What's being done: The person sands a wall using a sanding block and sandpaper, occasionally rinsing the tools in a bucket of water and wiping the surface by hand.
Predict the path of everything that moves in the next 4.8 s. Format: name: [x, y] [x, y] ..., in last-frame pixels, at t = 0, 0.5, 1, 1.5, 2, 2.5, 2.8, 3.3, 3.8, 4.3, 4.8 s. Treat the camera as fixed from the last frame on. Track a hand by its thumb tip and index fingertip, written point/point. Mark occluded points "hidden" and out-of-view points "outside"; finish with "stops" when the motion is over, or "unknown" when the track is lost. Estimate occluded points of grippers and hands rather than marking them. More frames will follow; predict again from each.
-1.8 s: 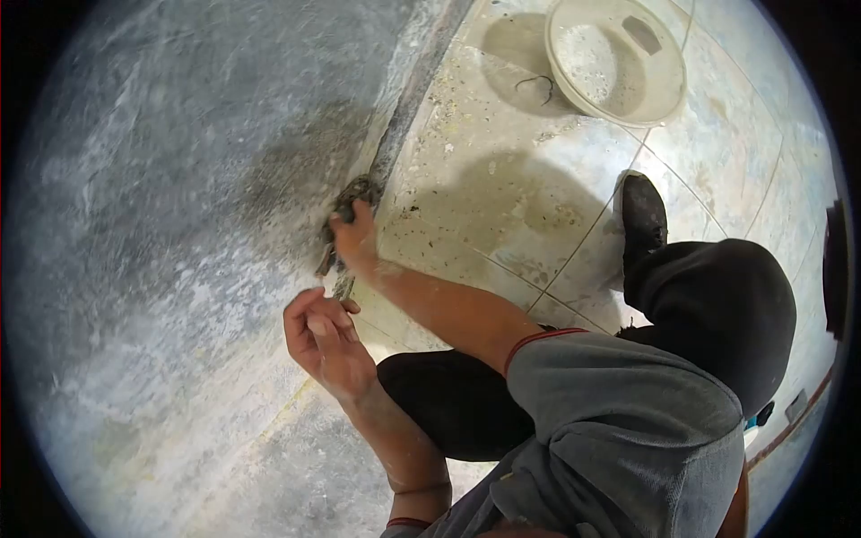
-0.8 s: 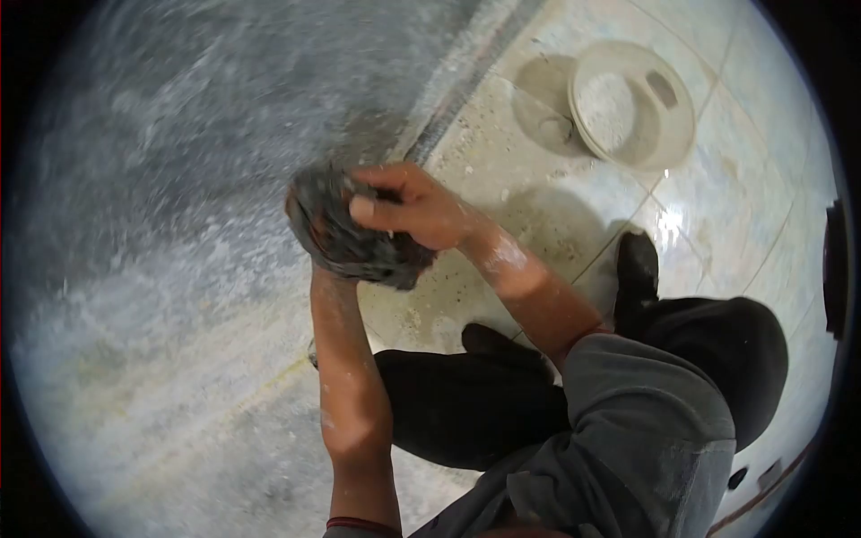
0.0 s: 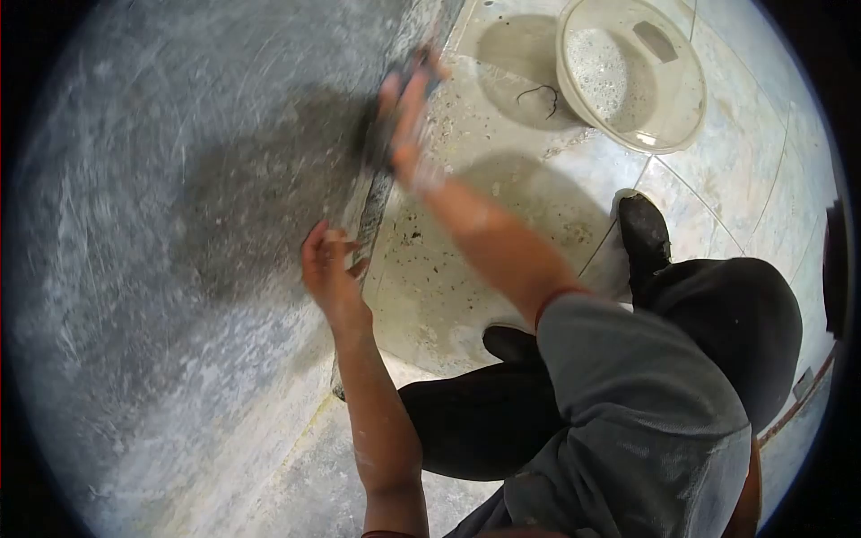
dark gray rag with orange trim: [401, 110] [308, 248] hidden [646, 121] [611, 66] [609, 64] [662, 110] [654, 105] [645, 118] [635, 132] [635, 132]
left hand: [343, 229]/[330, 220] [228, 257]/[262, 193] [348, 241]/[356, 183] [397, 277]/[380, 251] [376, 276]/[359, 260] [377, 268]/[359, 250] [381, 261]/[364, 243] [406, 235]/[386, 215] [407, 250]/[388, 227] [384, 250]/[375, 245] [384, 258]/[374, 253]
right hand: [388, 88]/[412, 67] [227, 268]/[226, 219] unknown

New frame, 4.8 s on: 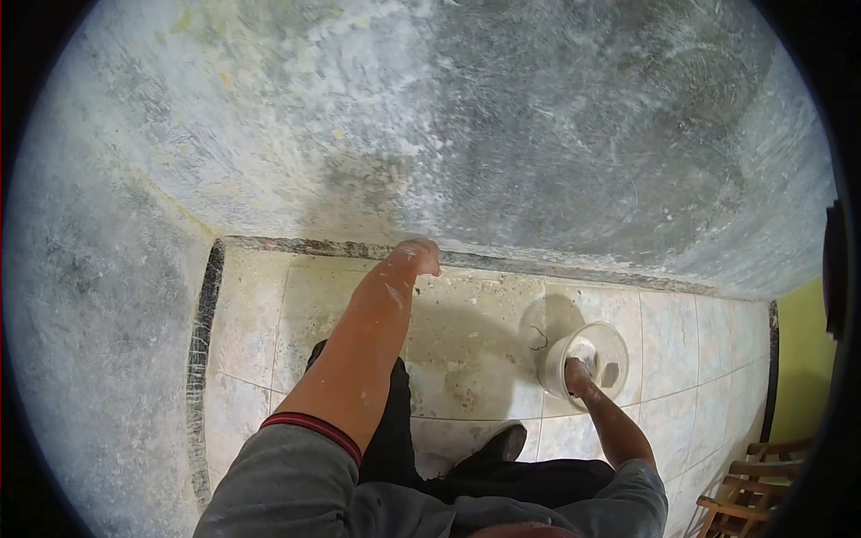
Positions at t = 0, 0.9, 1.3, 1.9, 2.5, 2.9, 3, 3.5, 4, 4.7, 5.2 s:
reddish-brown sandpaper block: hidden hidden hidden [580, 374] [593, 246] [456, 263] [443, 249] [452, 208] [448, 185] [445, 103] [449, 72]
left hand: [434, 273]/[428, 265] [403, 262]/[394, 262] [392, 263]/[390, 252] [421, 270]/[419, 259] [428, 273]/[425, 263] [391, 267]/[386, 258] [376, 267]/[370, 259] [373, 261]/[369, 254] [389, 256]/[386, 249] [402, 260]/[399, 255] [384, 261]/[378, 257]
right hand: [554, 371]/[556, 372] [567, 381]/[570, 373] [553, 373]/[550, 370] [577, 374]/[579, 370] [589, 241]/[595, 248] [458, 264]/[466, 249] [445, 253]/[449, 233] [416, 223]/[436, 199] [400, 195]/[438, 160] [386, 142]/[438, 94] [379, 128]/[437, 79]

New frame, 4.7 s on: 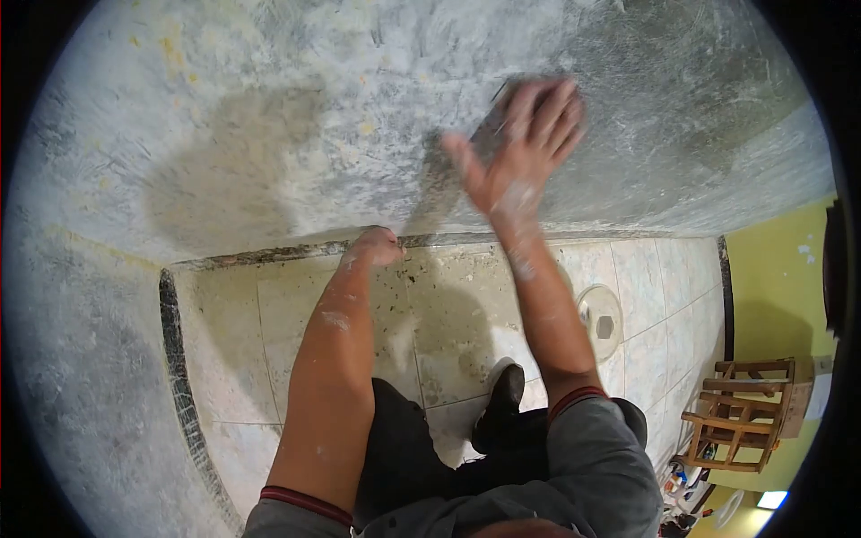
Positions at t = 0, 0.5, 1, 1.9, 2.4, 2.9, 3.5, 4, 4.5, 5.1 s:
reddish-brown sandpaper block: [535, 104] [564, 74] [550, 97] [566, 88] [588, 41] hidden [531, 103] [544, 84] [580, 12] [539, 107]
left hand: [403, 255]/[393, 247] [381, 259]/[368, 253] [397, 258]/[386, 252] [393, 260]/[382, 254] [387, 258]/[377, 251] [384, 260]/[375, 259] [389, 256]/[379, 253] [389, 255]/[380, 254] [394, 260]/[386, 259] [385, 252]/[375, 248]
right hand: [443, 142]/[523, 89] [443, 126]/[534, 72] [443, 138]/[533, 87] [441, 124]/[537, 75] [454, 80]/[565, 28] unknown

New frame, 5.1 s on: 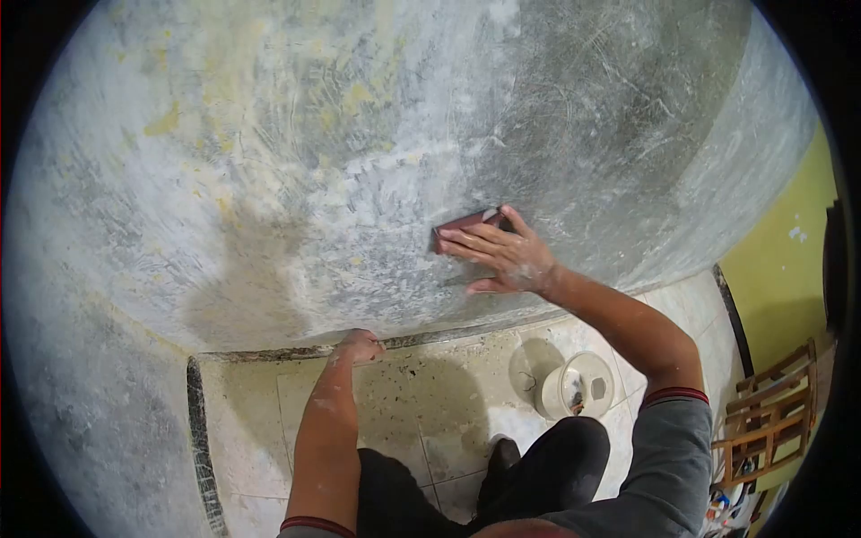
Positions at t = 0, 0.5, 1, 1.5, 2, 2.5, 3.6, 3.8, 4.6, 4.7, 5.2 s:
reddish-brown sandpaper block: [467, 229] [462, 219] outside outside hidden hidden outside [495, 75] [488, 130] [481, 139] [474, 90]
left hand: [385, 349]/[377, 347] [423, 353]/[430, 325] [620, 476]/[617, 408] [630, 473]/[621, 424] outside/[582, 518] outside/[601, 532] unknown
right hand: [462, 279]/[442, 220] [461, 266]/[438, 211] [460, 46]/outside [450, 69]/outside [394, 28]/outside [369, 44]/outside outside [398, 84]/[498, 8] [379, 149]/[484, 89] [373, 170]/[469, 99] [359, 149]/[451, 59]

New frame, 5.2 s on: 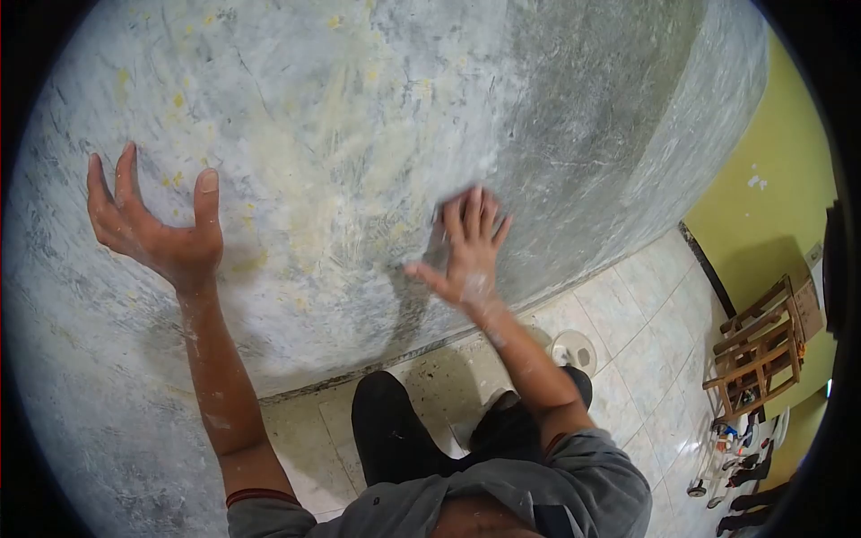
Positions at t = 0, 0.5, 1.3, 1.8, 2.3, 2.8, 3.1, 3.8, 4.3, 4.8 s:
reddish-brown sandpaper block: [468, 211] [470, 204] [482, 181] [494, 193] [461, 248] [455, 183] outside [465, 130] [476, 54] [465, 45]
right hand: [402, 259]/[449, 187] [403, 247]/[451, 171] [405, 240]/[467, 169] [421, 226]/[493, 172] [408, 264]/[469, 208] [411, 249]/[440, 154] [440, 5]/outside [427, 205]/[438, 97] [463, 147]/[448, 29] [468, 149]/[429, 44]

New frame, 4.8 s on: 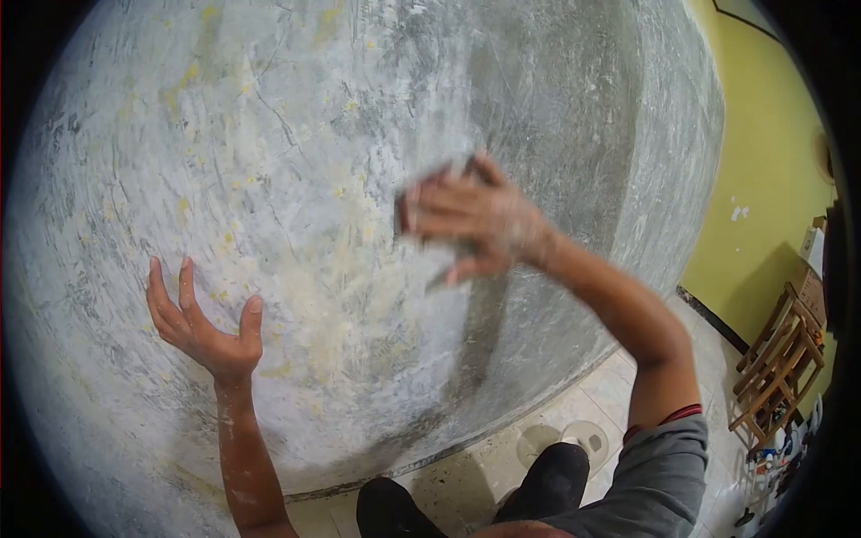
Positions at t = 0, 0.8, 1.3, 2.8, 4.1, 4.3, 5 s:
reddish-brown sandpaper block: [433, 199] [452, 254] [464, 255] [474, 273] [473, 409] [491, 406] [497, 405]
left hand: [251, 293]/[187, 259] [250, 294]/[190, 260] [256, 293]/[197, 259] [263, 296]/[211, 263] [453, 389]/[419, 366] [506, 408]/[483, 390] [512, 402]/[500, 394]
right hand: [443, 281]/[406, 202] [395, 316]/[433, 245] [395, 315]/[443, 246] [451, 295]/[464, 272] [477, 409]/[471, 400] [495, 415]/[489, 403] [505, 403]/[500, 392]

